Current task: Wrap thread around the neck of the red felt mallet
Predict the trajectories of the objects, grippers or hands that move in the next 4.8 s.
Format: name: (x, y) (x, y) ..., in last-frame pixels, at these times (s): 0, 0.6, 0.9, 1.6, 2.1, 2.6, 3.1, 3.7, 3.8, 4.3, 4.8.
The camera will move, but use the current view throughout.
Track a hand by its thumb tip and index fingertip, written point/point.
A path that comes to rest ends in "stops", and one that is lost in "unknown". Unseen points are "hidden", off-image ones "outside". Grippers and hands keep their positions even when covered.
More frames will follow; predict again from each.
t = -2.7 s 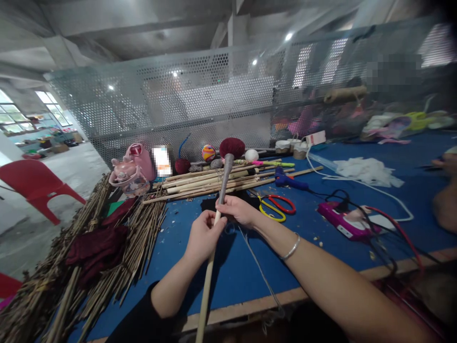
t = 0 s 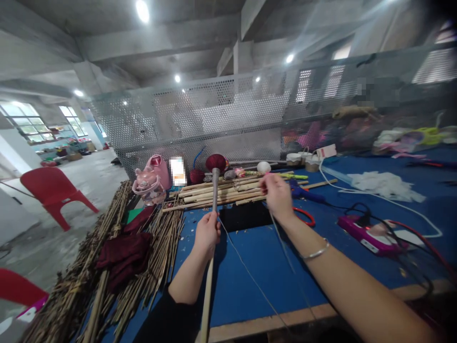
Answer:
red-headed mallet with wooden handle: (214, 229) (217, 224) (225, 220) (228, 225) (232, 226) (233, 226) (240, 236) (242, 241) stops
grey thread: (250, 272) (249, 276) (252, 276) (270, 269) (255, 278) (266, 274) (272, 280) (275, 282) stops
left hand: (217, 209)/(220, 215) (221, 211)/(223, 217) (229, 214)/(232, 222) (232, 217)/(233, 225) (236, 219)/(240, 229) (242, 221)/(235, 224) (248, 233)/(241, 238) (247, 227)/(239, 236) (246, 224)/(241, 233) (253, 232)/(251, 235) (249, 230)/(249, 233)
right hand: (268, 176)/(262, 185) (250, 201)/(242, 195) (227, 213)/(225, 213) (232, 220)/(239, 224) (231, 210)/(233, 223) (234, 219)/(232, 220) (234, 225)/(241, 227) (236, 222)/(241, 226) (238, 220)/(239, 224) stops

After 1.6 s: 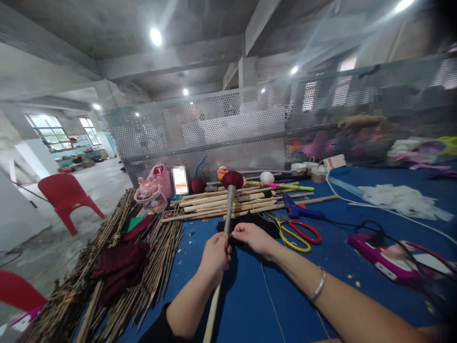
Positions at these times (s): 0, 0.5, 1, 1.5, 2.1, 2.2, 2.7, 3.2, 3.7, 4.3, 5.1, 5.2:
red-headed mallet with wooden handle: (226, 238) (229, 240) (230, 240) (238, 251) (239, 257) (241, 257) (244, 258) (241, 259) (239, 260) (242, 260) (236, 258) (236, 259)
grey thread: (268, 291) (252, 300) (263, 297) (271, 304) (274, 307) (274, 306) (275, 308) stops
left hand: (230, 230)/(231, 239) (233, 233)/(238, 244) (239, 235)/(232, 238) (246, 248)/(239, 254) (245, 242)/(237, 251) (243, 239)/(238, 248) (251, 249)/(249, 251) (246, 245)/(247, 249) (244, 244)/(247, 249) (245, 246)/(246, 252) (246, 245)/(243, 251) (246, 245)/(247, 249)
right hand: (230, 234)/(237, 238) (229, 223)/(231, 236) (231, 233)/(229, 234) (231, 239)/(239, 242) (234, 236)/(240, 240) stops

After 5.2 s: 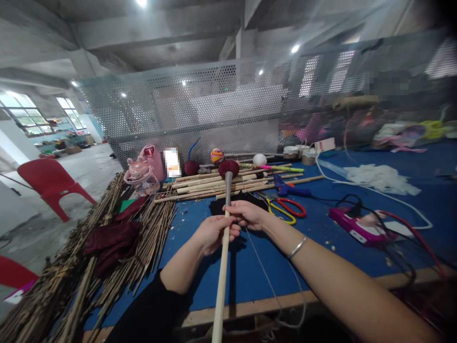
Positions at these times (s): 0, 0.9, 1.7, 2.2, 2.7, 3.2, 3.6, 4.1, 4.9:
red-headed mallet with wooden handle: (226, 232) (223, 225) (224, 220) (230, 230) (229, 231) (235, 232) (234, 221) (233, 208) (233, 206)
grey thread: (264, 269) (263, 269) (264, 267) (263, 266) (263, 270) (266, 269) (266, 267) (267, 258) (268, 257)
left hand: (236, 219)/(238, 222) (223, 216)/(227, 220) (225, 208)/(229, 217) (232, 210)/(232, 216) (235, 215)/(237, 221) (234, 218)/(233, 228) (215, 205)/(214, 201) (209, 192)/(212, 185) (229, 194)/(228, 195)

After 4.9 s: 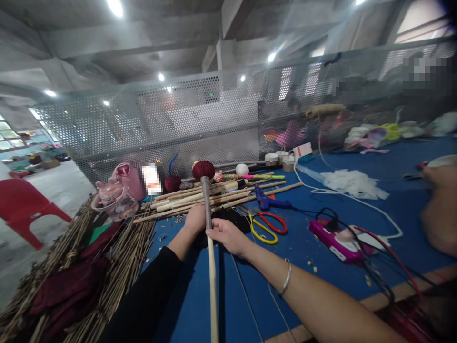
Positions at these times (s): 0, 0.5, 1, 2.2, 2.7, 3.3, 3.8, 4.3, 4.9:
red-headed mallet with wooden handle: (209, 233) (209, 233) (211, 240) (202, 251) (200, 249) (207, 252) (210, 254) (211, 258) (209, 263)
grey thread: (246, 295) (246, 295) (249, 299) (246, 310) (243, 310) (246, 302) (247, 302) stops
left hand: (210, 212)/(210, 213) (206, 210)/(206, 211) (216, 239)/(211, 252) (204, 246)/(208, 252) (201, 240)/(205, 250) (207, 241)/(219, 245) (213, 250)/(216, 249) (214, 254)/(215, 252) (214, 253)/(217, 252)
right hand: (204, 232)/(210, 234) (204, 233)/(210, 234) (204, 232)/(209, 233) (200, 244)/(200, 242) (198, 244)/(199, 241) (204, 233)/(208, 238) (204, 235)/(204, 238) (203, 236)/(206, 238) (202, 239)/(208, 242)

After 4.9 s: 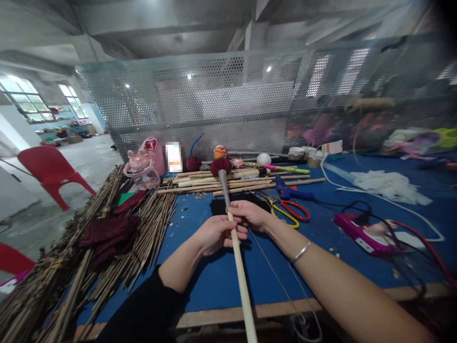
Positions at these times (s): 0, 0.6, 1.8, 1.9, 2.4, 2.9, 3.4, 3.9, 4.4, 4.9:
red-headed mallet with wooden handle: (233, 232) (232, 231) (231, 230) (233, 231) (234, 228) (232, 230) (229, 221) (229, 224) (225, 227) (222, 209)
left hand: (241, 222)/(241, 224) (241, 224)/(235, 229) (238, 219)/(236, 225) (238, 218)/(240, 222) (241, 219)/(241, 222) (239, 222)/(233, 227) (237, 217)/(232, 222) (237, 216)/(228, 224) (236, 216)/(229, 218) (232, 206)/(224, 211)
right hand: (228, 210)/(232, 215) (223, 212)/(229, 215) (227, 208)/(228, 212) (228, 207)/(229, 212) (228, 207)/(227, 210) (225, 208)/(230, 213) (226, 206)/(227, 206) (227, 206)/(230, 205) (221, 212)/(224, 211) (227, 205)/(224, 205)

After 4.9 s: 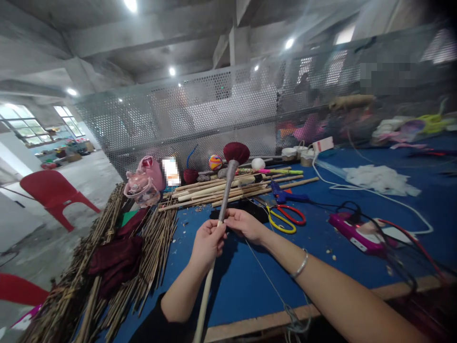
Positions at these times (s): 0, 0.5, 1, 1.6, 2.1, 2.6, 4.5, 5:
red-headed mallet with wooden handle: (219, 226) (227, 228) (227, 228) (226, 228) (226, 228) (226, 229) (191, 236) (195, 235)
grey thread: (267, 276) (269, 276) (268, 275) (265, 270) (264, 270) (265, 270) (299, 286) (227, 282)
left hand: (228, 223)/(222, 226) (236, 233)/(227, 233) (235, 230)/(228, 236) (232, 226)/(227, 234) (234, 230)/(226, 237) (232, 229)/(226, 236) (196, 211)/(200, 215) (200, 214)/(204, 219)

